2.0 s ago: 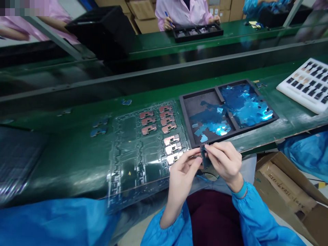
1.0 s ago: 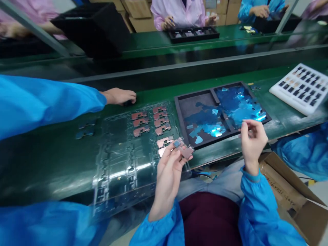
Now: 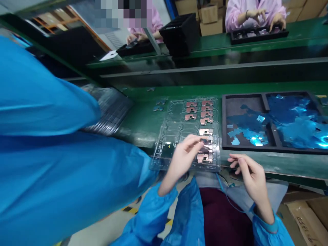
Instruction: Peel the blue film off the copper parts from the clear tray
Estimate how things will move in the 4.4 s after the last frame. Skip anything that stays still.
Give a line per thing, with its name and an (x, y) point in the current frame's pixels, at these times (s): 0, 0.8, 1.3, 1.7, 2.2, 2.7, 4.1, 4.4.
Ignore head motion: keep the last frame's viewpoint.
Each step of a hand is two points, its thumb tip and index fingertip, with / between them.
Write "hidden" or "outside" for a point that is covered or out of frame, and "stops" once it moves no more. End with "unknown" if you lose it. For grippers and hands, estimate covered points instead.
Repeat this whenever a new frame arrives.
copper part: (204, 144) (190, 120) (191, 120) (192, 120) (190, 121) stops
copper part: (324, 101) (324, 101) (324, 101) (324, 101) (324, 101) outside (234, 154) (226, 148)
blue film piece: hidden hidden hidden hidden hidden hidden (232, 161) (229, 156)
left hand: (204, 143)/(207, 141) (190, 119)/(192, 119) (191, 120)/(193, 120) (193, 116)/(197, 116) (319, 100)/(317, 97) outside (231, 156)/(230, 150) (226, 148)/(224, 145)
right hand: (239, 159)/(229, 158) (245, 161)/(237, 161) (250, 163)/(242, 162) (270, 165)/(260, 162) (265, 175)/(252, 173) (292, 173)/(273, 170) (239, 158)/(232, 152) (238, 167)/(231, 165)

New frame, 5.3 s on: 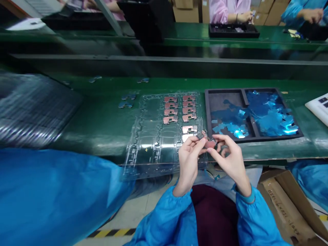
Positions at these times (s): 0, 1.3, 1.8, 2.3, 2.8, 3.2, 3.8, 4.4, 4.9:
copper part: (207, 139) (171, 133) (169, 132) stops
copper part: (143, 81) (143, 81) (143, 81) (154, 96) (174, 126) (209, 157) (210, 155) (211, 154) (194, 145)
blue film piece: hidden hidden hidden hidden hidden hidden (208, 154) (210, 161) hidden
left hand: (207, 139)/(202, 141) (171, 134)/(174, 134) (166, 99)/(169, 100) unknown
right hand: (214, 144)/(215, 137) (224, 148)/(217, 145) (229, 149)/(223, 145) (234, 150)/(228, 148) (216, 154)/(211, 147) (209, 154)/(207, 157) (216, 156)/(213, 148) (217, 165)/(210, 164) (237, 158)/(238, 157)

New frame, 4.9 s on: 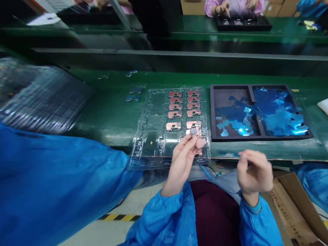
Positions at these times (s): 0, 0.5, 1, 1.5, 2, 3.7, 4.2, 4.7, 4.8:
copper part: (198, 139) (200, 144) (170, 135) (174, 135) stops
copper part: (133, 98) (133, 98) (133, 98) (133, 98) (133, 98) hidden (204, 141) (213, 148) (212, 146)
left hand: (199, 137)/(197, 135) (202, 144)/(203, 148) (170, 134)/(173, 134) (172, 136)/(176, 134) (175, 144)/(179, 140) unknown
right hand: (241, 155)/(242, 155) (215, 138)/(216, 129) (211, 147)/(206, 143) (217, 148)/(212, 146) (216, 147)/(212, 146) (222, 152)/(217, 150) (205, 144)/(206, 143) (220, 142)/(214, 145) (222, 141)/(214, 139)

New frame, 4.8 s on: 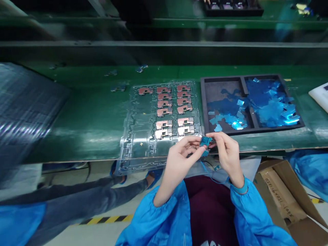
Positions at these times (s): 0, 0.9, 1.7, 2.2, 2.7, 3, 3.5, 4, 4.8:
copper part: (206, 143) (198, 133) (202, 135) (202, 138) (166, 143) (164, 142) stops
copper part: (142, 68) (142, 68) (142, 68) (142, 68) (142, 68) (142, 68) (142, 68) (142, 68) (228, 137)
left hand: (205, 148)/(202, 142) (195, 134)/(192, 130) (202, 134)/(194, 130) (203, 136)/(194, 135) (170, 139)/(171, 130) (164, 141)/(165, 138) (168, 154)/(171, 146) (168, 74)/(168, 72) (220, 146)/(219, 140)
right hand: (215, 138)/(207, 137) (215, 159)/(206, 159) (204, 140)/(206, 136) (206, 139)/(206, 139) (213, 138)/(204, 134) (218, 138)/(209, 135) (219, 137)/(212, 135) (226, 144)/(218, 141) (223, 135)/(221, 131)

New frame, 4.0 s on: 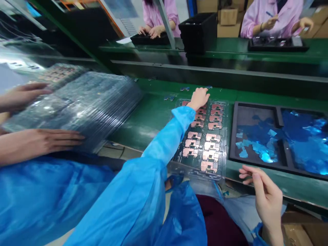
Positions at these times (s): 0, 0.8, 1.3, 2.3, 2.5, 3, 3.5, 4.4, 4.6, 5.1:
copper part: (209, 87) (266, 174) (261, 186) (247, 168) (232, 155) (225, 154) (229, 163) (190, 163) (189, 164) (187, 163)
blue film piece: hidden hidden (247, 178) (242, 175) (259, 189) hidden hidden hidden hidden hidden
left hand: (207, 96)/(208, 94) (250, 177)/(248, 170) (242, 184)/(242, 176) (239, 166)/(236, 160) (227, 154)/(224, 147) (226, 153)/(218, 142) (229, 159)/(221, 153) (188, 160)/(194, 161) (189, 162)/(192, 163) (205, 103)/(207, 102)
right hand: (253, 176)/(244, 169) (253, 166)/(251, 161) (266, 173)/(249, 171) (249, 192)/(244, 187) (264, 190)/(262, 188) (238, 157)/(243, 143) (233, 161)/(230, 165) (245, 171)/(234, 169) (246, 170)/(235, 168) (251, 177)/(240, 174)

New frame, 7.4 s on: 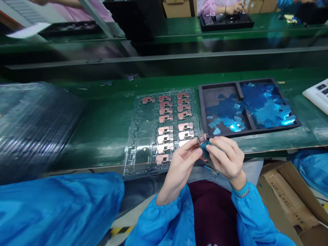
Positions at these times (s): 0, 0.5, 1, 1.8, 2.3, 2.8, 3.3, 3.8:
copper part: (204, 143) (189, 137) (193, 140) (194, 141) (192, 142) (136, 116) (142, 108) hidden
blue film piece: (205, 149) (222, 154) hidden hidden hidden hidden hidden hidden
left hand: (204, 149)/(206, 141) (192, 137)/(193, 133) (198, 141)/(195, 135) (199, 141)/(192, 140) (201, 143)/(195, 142) (142, 116)/(141, 112) (143, 108)/(148, 107) (152, 93)/(154, 89)
right hand: (211, 149)/(204, 148) (227, 152)/(224, 154) (210, 132)/(210, 123) (206, 141)/(202, 143) (206, 144)/(202, 147) (218, 142)/(212, 139) (219, 146)/(212, 145) (218, 147)/(212, 146)

